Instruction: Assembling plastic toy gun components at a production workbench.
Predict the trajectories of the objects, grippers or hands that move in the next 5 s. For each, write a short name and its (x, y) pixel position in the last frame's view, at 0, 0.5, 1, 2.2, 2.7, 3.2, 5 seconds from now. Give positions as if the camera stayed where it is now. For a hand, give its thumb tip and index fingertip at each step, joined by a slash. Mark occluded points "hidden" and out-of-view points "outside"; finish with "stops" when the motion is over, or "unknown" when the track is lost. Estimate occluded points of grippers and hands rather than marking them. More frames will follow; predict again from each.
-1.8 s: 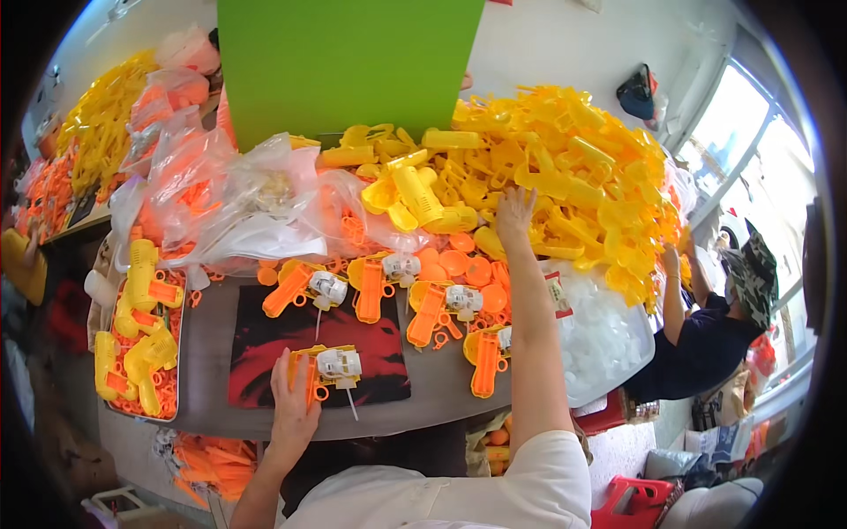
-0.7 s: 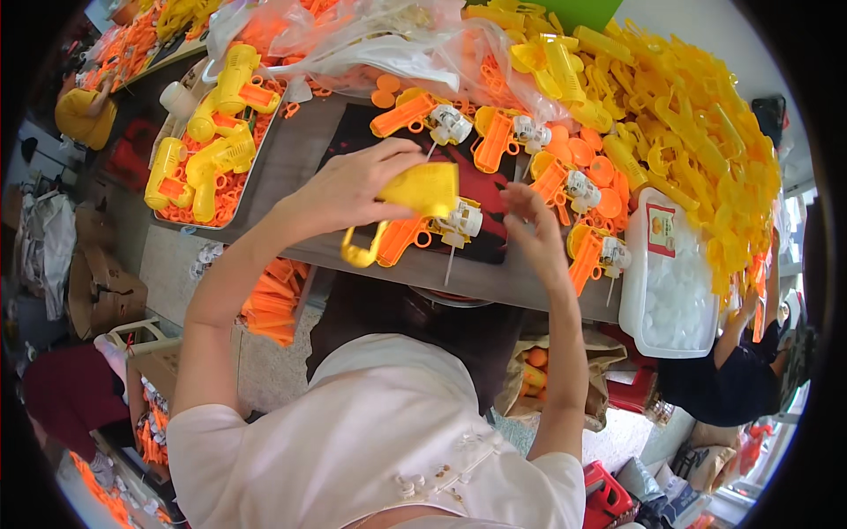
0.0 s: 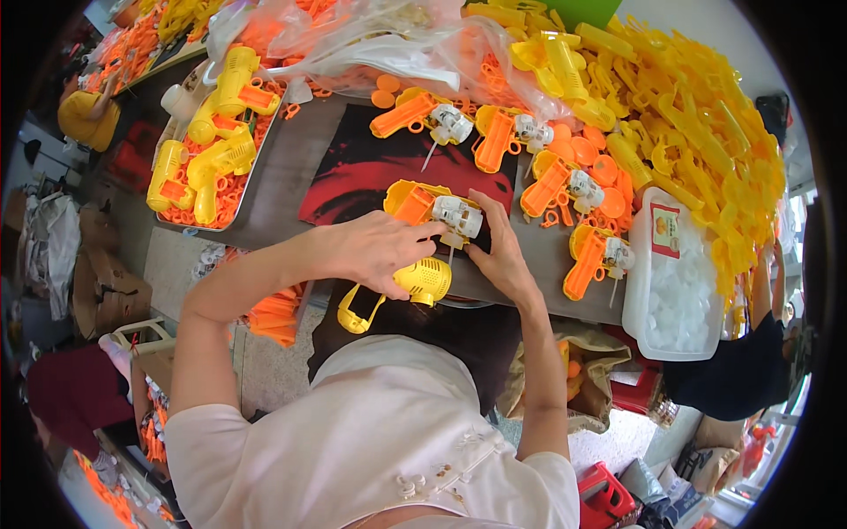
yellow gun shell half with open loop handle: (408, 283) (440, 219) (440, 220) (428, 216) (448, 227) (448, 226) (442, 215)
yellow gun shell half with solid handle: (408, 197) (438, 231) (445, 231) (446, 196) (465, 219) (452, 209) (441, 220)
orange battery grip: (412, 209) (387, 243) (380, 240) (379, 232) hidden hidden (390, 225)
left hand: (401, 291)/(417, 254) (429, 229)/(458, 188) (425, 233)/(459, 193) (418, 226)/(424, 174) (452, 254)/(448, 205) (423, 236)/(443, 174) (426, 229)/(477, 184)
right hand: (469, 249)/(473, 191) (463, 243)/(486, 182) (462, 244)/(484, 184) (456, 248)/(476, 204) (452, 236)/(470, 197) (464, 257)/(489, 189) (480, 208)/(462, 194)

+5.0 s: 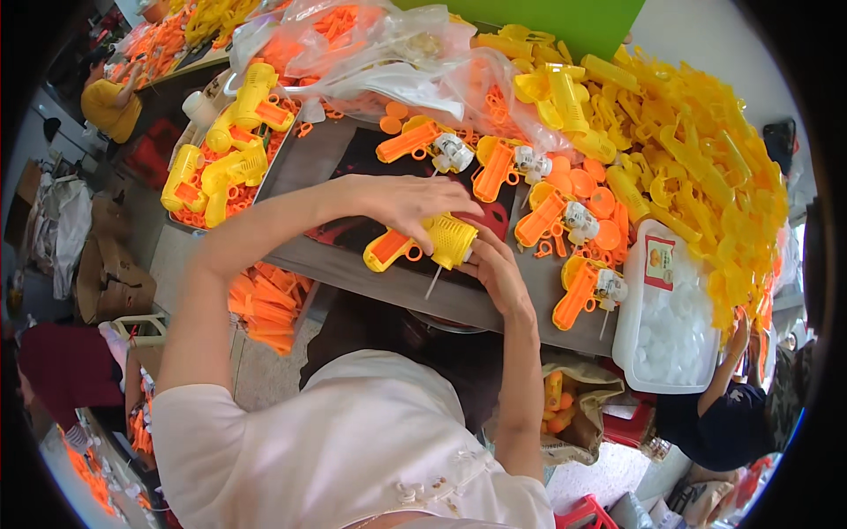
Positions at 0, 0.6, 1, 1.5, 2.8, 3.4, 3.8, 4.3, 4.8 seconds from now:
yellow gun shell half with open loop handle: (439, 239) (413, 232) (363, 189) (317, 177) stops
yellow gun shell half with solid handle: (434, 243) (409, 237) (414, 209) (414, 208) (383, 165) (399, 170) (460, 207) (564, 326) (615, 383)
white motor mechanism with tube: hidden hidden (452, 235) (462, 223) (448, 201) (467, 212) stops
orange battery grip: (389, 246) (387, 237) (400, 234) (408, 236) (407, 212) (407, 212) (407, 212) (407, 212) (398, 198)
left hand: (423, 252)/(474, 211) (428, 242)/(466, 243) (344, 191)/(353, 177) (335, 223)/(330, 203) (354, 172)/(359, 150) (363, 167)/(370, 149) (446, 236)/(442, 217) (448, 292)/(448, 287) (379, 207)/(377, 205)
right hand: (476, 235)/(461, 221) (459, 249)/(457, 233) (462, 245)/(460, 222) (475, 233)/(491, 198) (452, 214)/(461, 178) (461, 180)/(463, 169) (481, 214)/(473, 206) (565, 341)/(589, 332) (605, 382)/(614, 382)

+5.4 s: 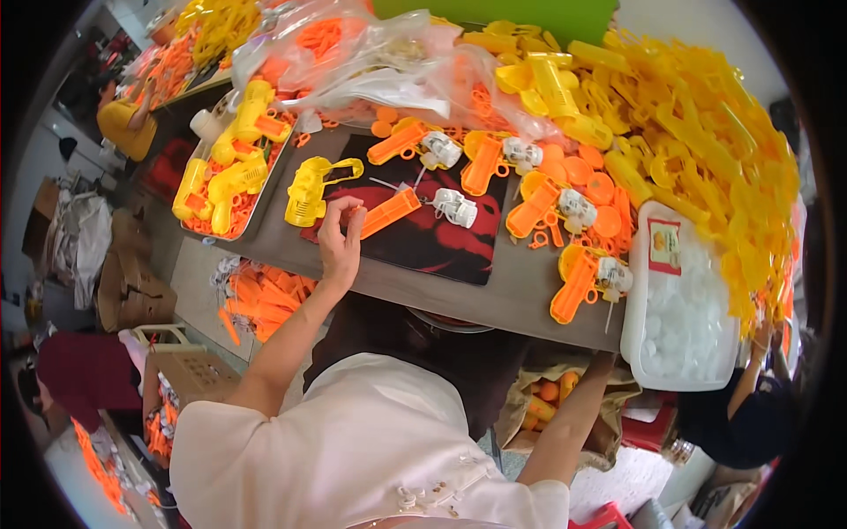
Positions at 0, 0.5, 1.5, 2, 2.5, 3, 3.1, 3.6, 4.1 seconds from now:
yellow gun shell half with solid handle: hidden hidden hidden hidden hidden hidden hidden (520, 170) (348, 213)
white motor mechanism with tube: (454, 208) (454, 208) (368, 239) (381, 261) (381, 257) (377, 257) (373, 255) (318, 116) (354, 125)
orange battery grip: (388, 212) (362, 232) (316, 271) (320, 271) (320, 264) (310, 273) (309, 273) (359, 181) (379, 223)
left hand: (358, 207)/(355, 203) (422, 205)/(431, 174) (363, 254)/(355, 228) (368, 270)/(366, 250) (365, 266)/(363, 248) (361, 269)/(360, 249) (361, 266)/(357, 242) (333, 137)/(328, 110) (382, 141)/(369, 108)
right hand: (607, 323)/(607, 315) (583, 368)/(599, 363) (594, 139)/(596, 133) (725, 163)/(746, 169) (643, 132)/(644, 121) (727, 210)/(746, 206) (723, 225)/(742, 219) (550, 231)/(562, 185) (403, 210)/(414, 198)

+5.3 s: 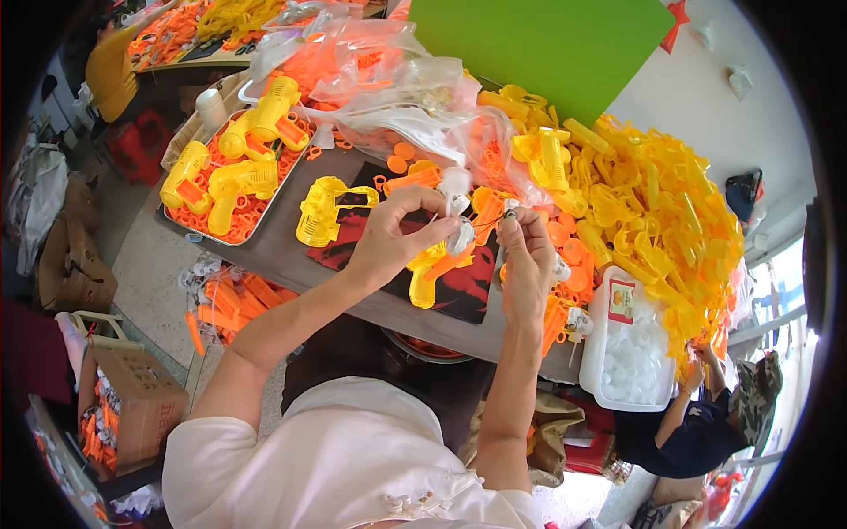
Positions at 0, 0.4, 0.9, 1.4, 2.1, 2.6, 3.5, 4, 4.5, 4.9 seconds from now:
yellow gun shell half with solid handle: (431, 264) (431, 264) (431, 264) (430, 256) (418, 257) (420, 255) (420, 245) (433, 240) (426, 237) (426, 237)
white motor mechanism with tube: (458, 235) (478, 246) (469, 282) (537, 299) (461, 297) (456, 295) (447, 267) (457, 258) (455, 240) (457, 273)
orange battery grip: (447, 263) (444, 282) (440, 306) (516, 322) (519, 309) (518, 303) (488, 292) (494, 294) (505, 276) (454, 253)
left hand: (453, 228)/(448, 218) (433, 297)/(450, 289) (486, 250)/(495, 236) (410, 250)/(396, 232) (407, 253)/(408, 238) (410, 252)/(411, 238) (419, 261)/(415, 257) (435, 269)/(430, 247) (440, 270)/(448, 240) (427, 291)/(434, 268)
right hand: (503, 221)/(503, 217) (514, 223)/(502, 218) (500, 242)/(498, 232) (556, 271)/(547, 269) (440, 280)/(438, 282) (440, 278)/(438, 278) (477, 259)/(483, 252) (505, 312)/(515, 290) (508, 294)/(519, 280) (465, 287)/(455, 264)

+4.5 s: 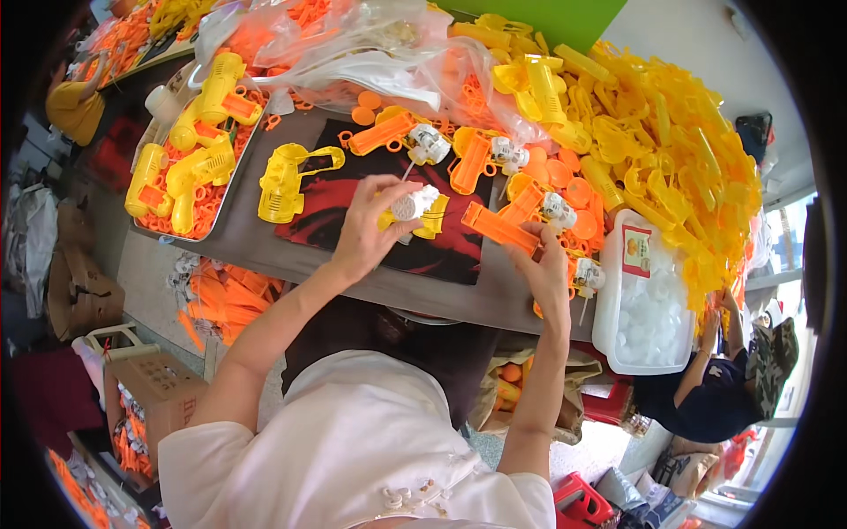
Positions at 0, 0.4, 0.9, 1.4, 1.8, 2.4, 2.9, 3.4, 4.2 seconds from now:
yellow gun shell half with solid handle: (421, 218) (421, 218) (421, 218) (395, 207) (395, 204) (398, 195) (396, 197) (411, 202) (420, 214)
white motor mechanism with tube: (414, 202) (422, 243) (420, 226) (422, 220) (410, 241) (410, 241) (410, 241) (424, 230) (429, 197)
orange battery grip: (500, 229) (433, 210) (384, 222) (375, 205) (382, 204) (389, 200) (389, 202) (383, 204) (402, 204)
left hand: (422, 230)/(425, 195) (406, 256)/(413, 229) (381, 234)/(379, 201) (365, 226)/(365, 201) (375, 228)/(375, 203) (383, 221)/(385, 196) (381, 228)/(387, 202) (388, 213)/(390, 196) (393, 211)/(411, 196)
right hand: (506, 249)/(518, 232) (451, 247)/(434, 223) (438, 236)/(458, 210) (448, 205)/(445, 195) (423, 198)/(410, 182) (414, 214)/(414, 200) (413, 212)/(416, 201) (418, 234)/(449, 208) (448, 221)/(454, 202)

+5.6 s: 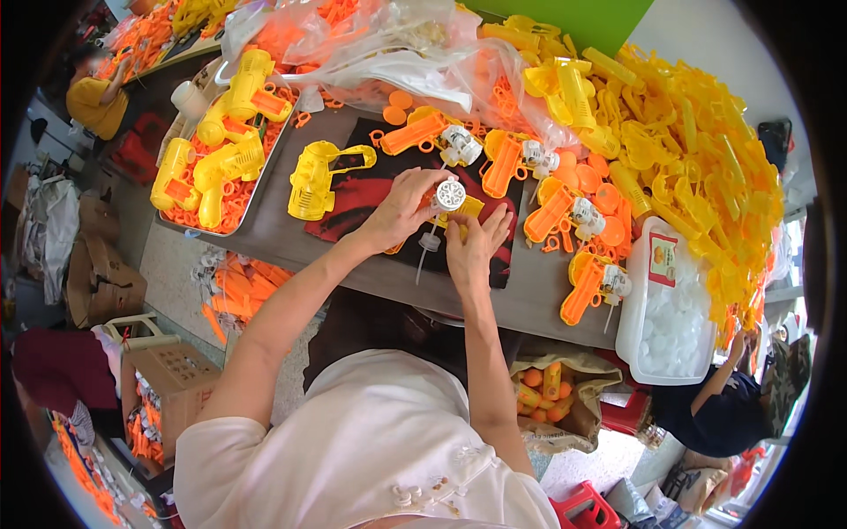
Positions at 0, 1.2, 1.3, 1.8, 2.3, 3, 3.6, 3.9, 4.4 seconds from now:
yellow gun shell half with solid handle: (458, 212) (454, 219) (459, 220) (463, 207) (463, 207) (454, 223) (444, 209) (444, 209) (426, 207)
white motor mechanism with tube: (449, 196) (450, 193) (457, 195) (467, 187) (471, 191) (457, 209) stops
orange battery grip: (423, 202) (399, 237) (396, 238) (401, 218) (399, 222) (410, 212) (420, 202) (420, 202) (416, 221)
small orange ring trigger: hidden hidden hidden hidden hidden hidden (471, 253) (468, 251) (431, 227)
left hand: (441, 209)/(448, 173) (442, 208)/(454, 174) (443, 207)/(454, 173) (445, 193)/(469, 172) (451, 195)/(475, 176) (439, 214)/(456, 192) (433, 252)/(423, 226) (418, 210)/(416, 190) (423, 219)/(413, 199)
right hand: (449, 225)/(454, 216) (462, 242)/(489, 193) (458, 243)/(486, 190) (455, 222)/(488, 177) (457, 219)/(491, 174) (497, 249)/(509, 227) (475, 262)/(482, 255) (472, 271)/(475, 258) (429, 247)/(434, 231)

